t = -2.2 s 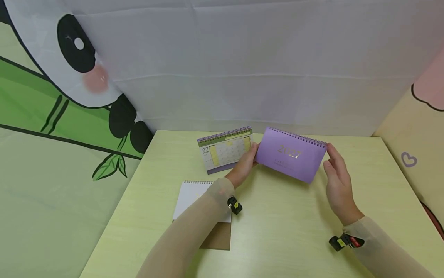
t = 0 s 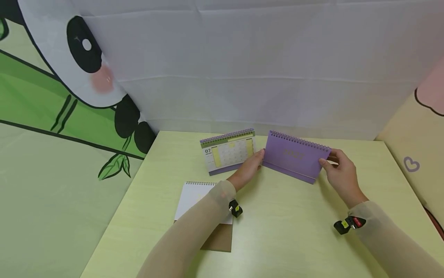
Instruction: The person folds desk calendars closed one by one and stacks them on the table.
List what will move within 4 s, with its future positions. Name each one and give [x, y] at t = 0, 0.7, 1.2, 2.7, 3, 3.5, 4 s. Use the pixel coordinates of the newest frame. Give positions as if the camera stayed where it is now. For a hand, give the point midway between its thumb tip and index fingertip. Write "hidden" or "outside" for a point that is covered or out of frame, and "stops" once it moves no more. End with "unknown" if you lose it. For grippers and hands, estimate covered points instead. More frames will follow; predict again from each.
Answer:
purple 2027 desk calendar: [295, 157] [298, 153] [299, 152] [305, 155] [305, 155] [307, 155] [306, 164]
right hand: [316, 154] [318, 152] [320, 154] [329, 152] [329, 151] [332, 149] [330, 155]

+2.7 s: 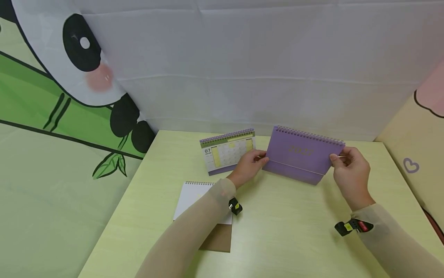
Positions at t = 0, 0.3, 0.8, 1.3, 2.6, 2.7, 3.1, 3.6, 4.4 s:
purple 2027 desk calendar: [302, 155] [303, 155] [305, 156] [303, 164] [297, 174] [297, 174] [296, 177] [293, 180] [290, 183]
left hand: [262, 156] [262, 157] [265, 158] [263, 164] [260, 170] [260, 171] [259, 173] [257, 176] [253, 179]
right hand: [326, 153] [327, 151] [329, 149] [327, 155] [321, 157] [321, 158] [319, 160] [317, 162] [314, 165]

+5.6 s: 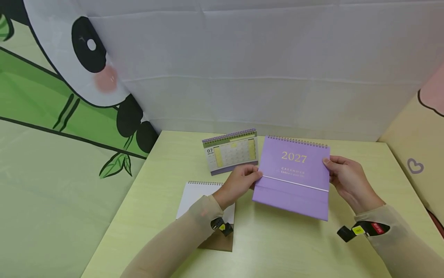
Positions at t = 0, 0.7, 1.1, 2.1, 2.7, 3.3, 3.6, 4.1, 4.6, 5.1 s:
purple 2027 desk calendar: [293, 178] [292, 178] [292, 179] [290, 181] [288, 183] [286, 185] [285, 186] stops
left hand: [256, 175] [256, 176] [256, 176] [254, 178] [253, 181] [251, 184] [250, 185] [249, 187] stops
right hand: [315, 158] [314, 159] [314, 160] [312, 161] [310, 163] [307, 165] [305, 166] [305, 167] stops

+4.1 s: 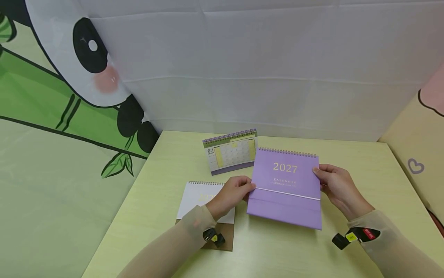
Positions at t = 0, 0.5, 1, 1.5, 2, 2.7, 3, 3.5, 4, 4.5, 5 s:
purple 2027 desk calendar: [285, 188] [284, 188] [284, 189] [283, 190] [283, 193] [283, 194] [283, 194] [282, 196] [281, 197] stops
left hand: [250, 187] [249, 188] [248, 190] [248, 191] [248, 193] [247, 194] [247, 195] [246, 196] stops
right hand: [305, 167] [304, 168] [303, 169] [302, 170] [302, 172] [301, 173] [301, 174] [300, 175] stops

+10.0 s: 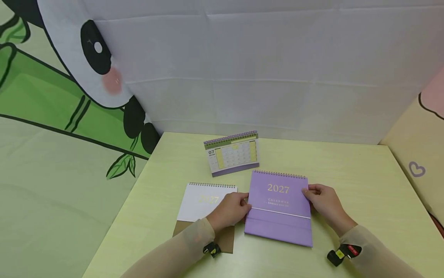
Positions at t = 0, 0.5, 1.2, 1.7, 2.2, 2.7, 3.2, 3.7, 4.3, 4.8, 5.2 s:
left hand: [246, 200] [246, 201] [243, 198] [244, 197] [243, 198] [253, 186] [264, 193] [268, 197] [267, 200] unknown
right hand: [297, 188] [296, 189] [296, 192] [296, 193] [297, 191] [293, 183] [276, 190] [270, 197] [268, 201] [268, 202] unknown

